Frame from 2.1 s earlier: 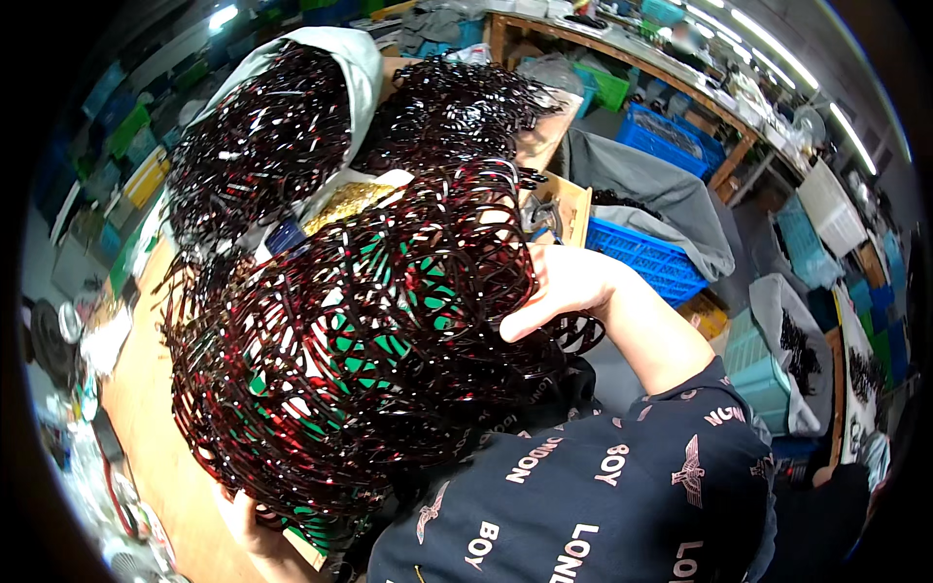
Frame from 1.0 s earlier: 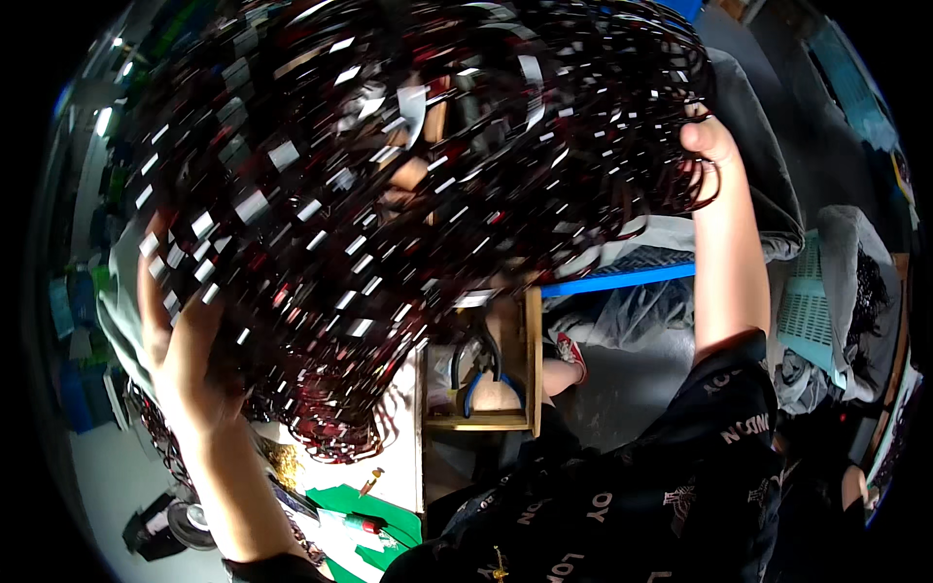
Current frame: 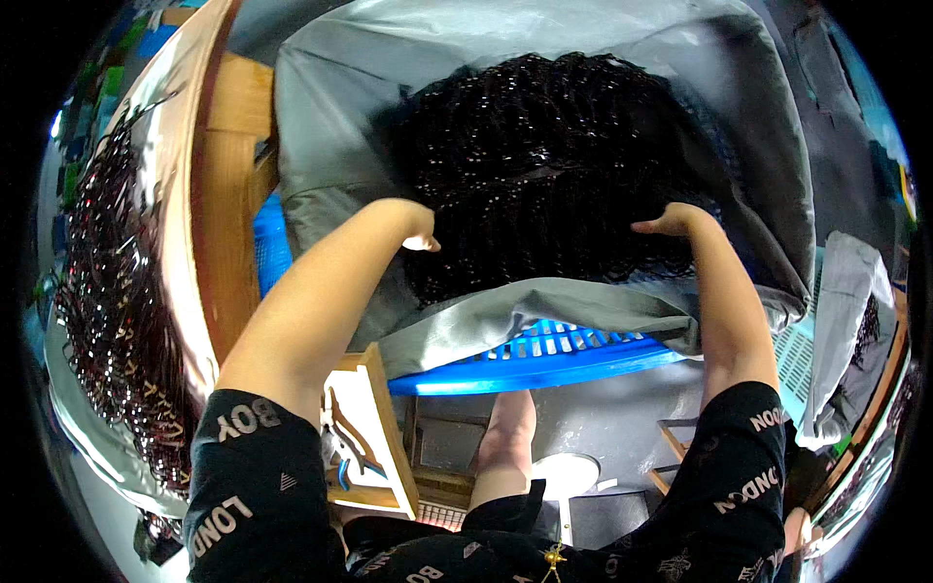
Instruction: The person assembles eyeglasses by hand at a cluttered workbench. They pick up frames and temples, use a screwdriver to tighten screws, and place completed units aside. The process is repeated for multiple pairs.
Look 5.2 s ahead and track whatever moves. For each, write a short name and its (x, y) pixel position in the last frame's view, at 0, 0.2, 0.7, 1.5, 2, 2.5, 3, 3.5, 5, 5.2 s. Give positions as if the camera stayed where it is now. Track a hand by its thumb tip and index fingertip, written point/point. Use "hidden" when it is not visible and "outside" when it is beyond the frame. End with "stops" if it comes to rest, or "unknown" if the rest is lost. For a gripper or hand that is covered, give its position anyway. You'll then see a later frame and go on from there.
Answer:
large bundle of dark eyeglass frames: (547, 197) (505, 193) (505, 193) hidden hidden hidden hidden hidden hidden hidden
wooden tool drawer: (366, 434) (366, 434) (308, 443) hidden hidden hidden hidden hidden hidden hidden
teal and red electric screwdriver: (290, 552) (290, 552) (290, 552) (290, 552) (281, 547) outside (342, 570) (344, 573) (345, 571) outside
dark red tortoiseshell eyeglass frame: hidden hidden hidden hidden (266, 564) outside outside outside outside outside
left hand: (441, 247)/(429, 210) (442, 216)/(432, 191) outside/(312, 559) outside (279, 565)/(272, 568) outside outside outside outside/(325, 581) outside/(320, 580)
right hand: (637, 231)/(669, 218) (605, 180)/(622, 177) (335, 513)/(348, 438) (315, 578)/(305, 575) (290, 550)/(267, 543) outside/(314, 581) (344, 573)/(331, 565) (348, 577)/(332, 567) (351, 577)/(335, 569) outside

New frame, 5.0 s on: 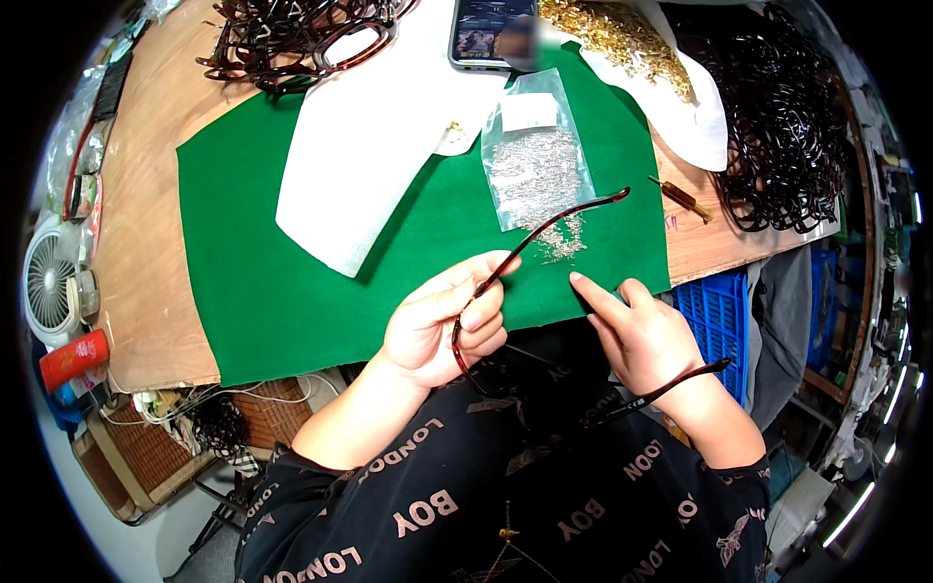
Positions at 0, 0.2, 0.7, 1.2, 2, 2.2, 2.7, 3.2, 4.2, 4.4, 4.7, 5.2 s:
teal and red electric screwdriver: (588, 303) (598, 333) (552, 358) (577, 337) (585, 289) (583, 292) (552, 360) (543, 353) (573, 325) (579, 318) (575, 321) (584, 313)
dark red tortoiseshell eyeglass frame: (534, 391) (530, 389) (532, 389) (519, 375) (289, 262) (218, 306) (518, 387) (521, 384) (238, 251) (242, 250) (212, 246) (194, 328)
left hand: (458, 276)/(516, 259) (463, 280)/(514, 246) (466, 285)/(487, 225) (415, 315)/(448, 235) (362, 307)/(358, 281) (186, 431)/(150, 404) (446, 277)/(493, 280) (451, 274)/(499, 275) (248, 303)/(231, 223) (264, 291)/(237, 218) (264, 283)/(246, 247) (158, 350)/(159, 278)
right hand: (601, 322)/(582, 282) (581, 335)/(556, 290) (529, 322)/(496, 310) (556, 348)/(543, 317) (601, 309)/(586, 269) (598, 307)/(584, 269) (534, 325)/(490, 311) (515, 323)/(480, 310) (559, 305)/(527, 288) (566, 298)/(536, 279) (562, 300)/(533, 281) (569, 300)/(542, 274)

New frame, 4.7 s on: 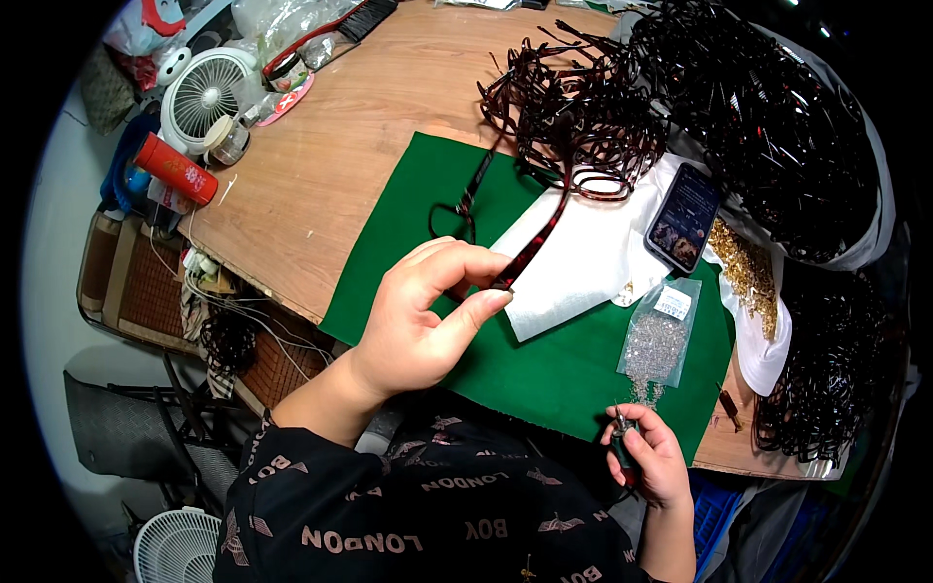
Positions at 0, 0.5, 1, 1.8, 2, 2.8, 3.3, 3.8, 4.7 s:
teal and red electric screwdriver: (624, 452) (634, 447) (636, 437) (636, 434) (684, 406) (693, 412) stops
small brown manual screwdriver: (729, 407) (729, 407) (729, 407) (729, 407) (729, 407) (596, 395) (594, 395) (594, 394) (584, 397)
dark red tortoiseshell eyeglass frame: (478, 248) (452, 289) (574, 443) (579, 433) (576, 434) (593, 421) (589, 424) stops
left hand: (496, 300)/(506, 271) (414, 276)/(444, 233) (558, 345)/(590, 359) (568, 345)/(596, 360) (560, 343)/(578, 359) (558, 343)/(594, 350) (555, 344)/(592, 351) (558, 340)/(591, 346) (561, 349)/(593, 359)
right hand: (628, 431)/(613, 411) (632, 434)/(621, 410) (628, 436)/(620, 404) (619, 437)/(621, 400) (674, 408)/(686, 386) (603, 413)/(605, 393) (597, 412)/(601, 390) (596, 411)/(600, 391) (583, 417)/(587, 407)

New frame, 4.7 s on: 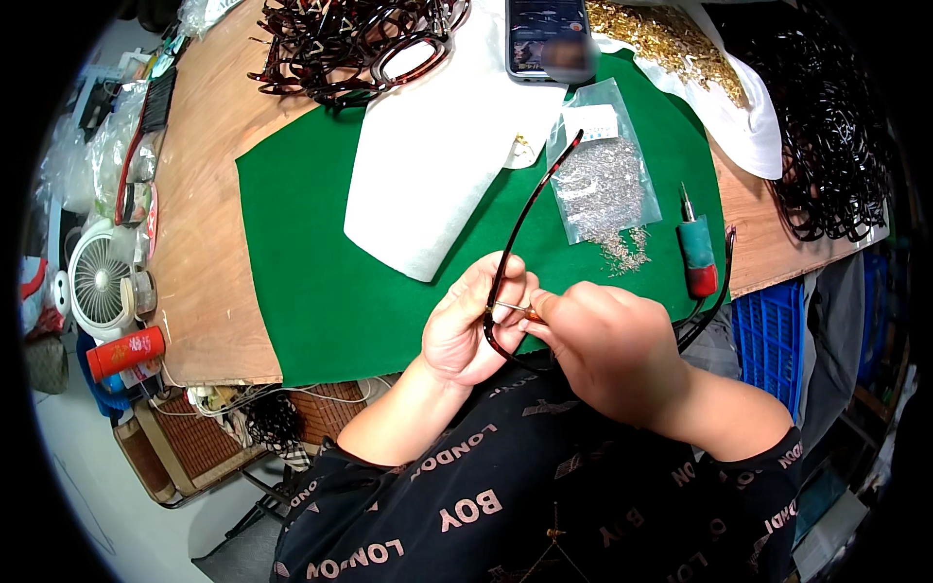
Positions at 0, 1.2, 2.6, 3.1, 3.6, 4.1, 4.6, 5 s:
teal and red electric screwdriver: (695, 254) (695, 254) (695, 254) (718, 254) (673, 315) (643, 315) (619, 317) (617, 321)
small brown manual screwdriver: (534, 315) (564, 319) (723, 188) (741, 184) stops
dark red tortoiseshell eyeglass frame: (551, 359) (547, 359) (530, 339) (253, 298) stops
dark red tortoiseshell eyeglass frame: hidden hidden hidden hidden (349, 177) (285, 377) (468, 369) (510, 371)
left hand: (472, 275)/(523, 260) (482, 280)/(524, 265) (376, 297)/(413, 308) (294, 186)/(274, 167) (299, 179)/(304, 158) (218, 370)/(200, 331) (333, 390)/(367, 319) (404, 316)/(449, 294)
right hand: (554, 331)/(549, 320) (542, 332)/(530, 313) (736, 187)/(738, 161) (702, 252)/(715, 194) (664, 317)/(666, 279) (637, 319)/(635, 275) (631, 332)/(614, 284) (626, 342)/(614, 295)

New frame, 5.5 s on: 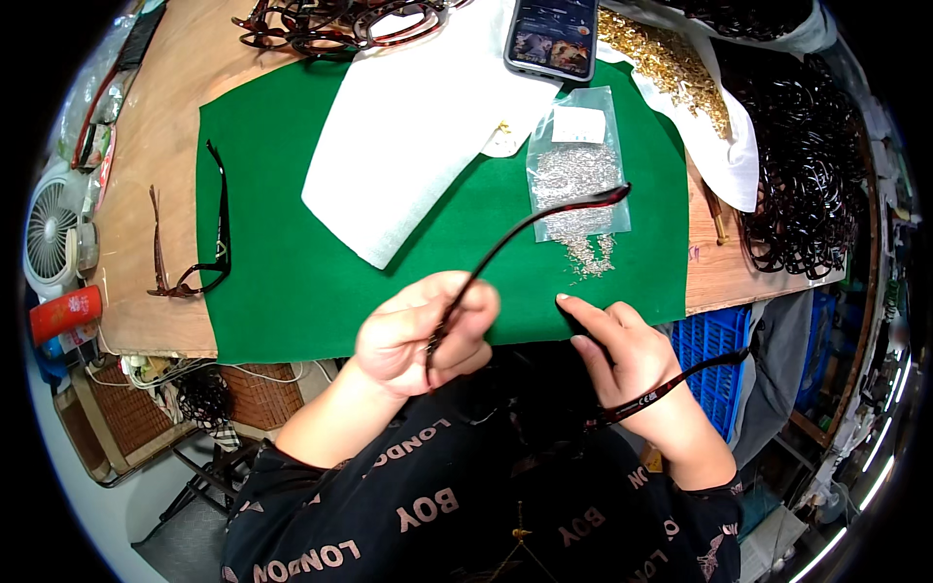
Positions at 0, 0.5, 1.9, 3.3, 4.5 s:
teal and red electric screwdriver: (579, 328) (545, 376) (578, 299) (531, 369) (544, 320)
dark red tortoiseshell eyeglass frame: (503, 388) (515, 400) (339, 240) (513, 397) (201, 255)
left hand: (420, 299)/(477, 290) (447, 295)/(511, 289) (417, 277)/(407, 245) (450, 270)/(502, 278) (215, 231)/(190, 218)
right hand: (587, 340)/(573, 299) (520, 345)/(479, 325) (581, 316)/(579, 276) (520, 324)/(476, 320) (530, 305)/(502, 290)

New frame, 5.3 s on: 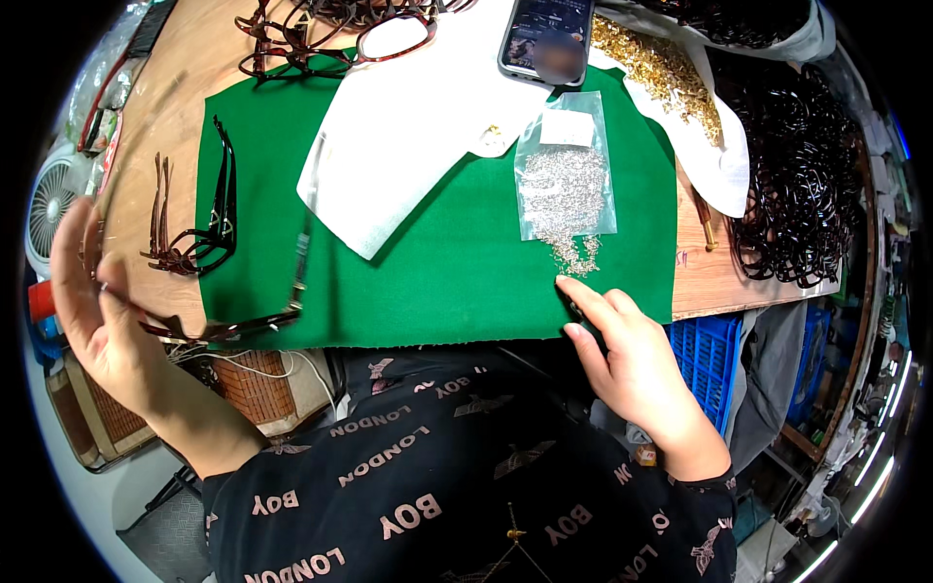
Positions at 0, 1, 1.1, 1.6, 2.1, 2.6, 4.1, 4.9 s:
teal and red electric screwdriver: (576, 312) (569, 325) (567, 325) (548, 373) (533, 367) (553, 353) (525, 359) (526, 364)
dark red tortoiseshell eyeglass frame: (201, 329) (462, 380) (479, 393) (506, 396) (506, 395) (485, 398) (495, 387) (498, 385)
left hand: (105, 260)/(81, 204) (330, 275)/(381, 271) (395, 270)/(443, 279) (457, 279)/(512, 270) (446, 286)/(508, 284) (400, 285)/(470, 285) (426, 259)/(475, 265) (434, 285)/(481, 284)
right hand: (578, 334)/(574, 284) (582, 340)/(564, 296) (582, 341)/(562, 296) (523, 360)/(485, 325) (509, 347)/(477, 319) (527, 369)/(510, 328) (499, 333)/(461, 311) (510, 325)/(472, 319)

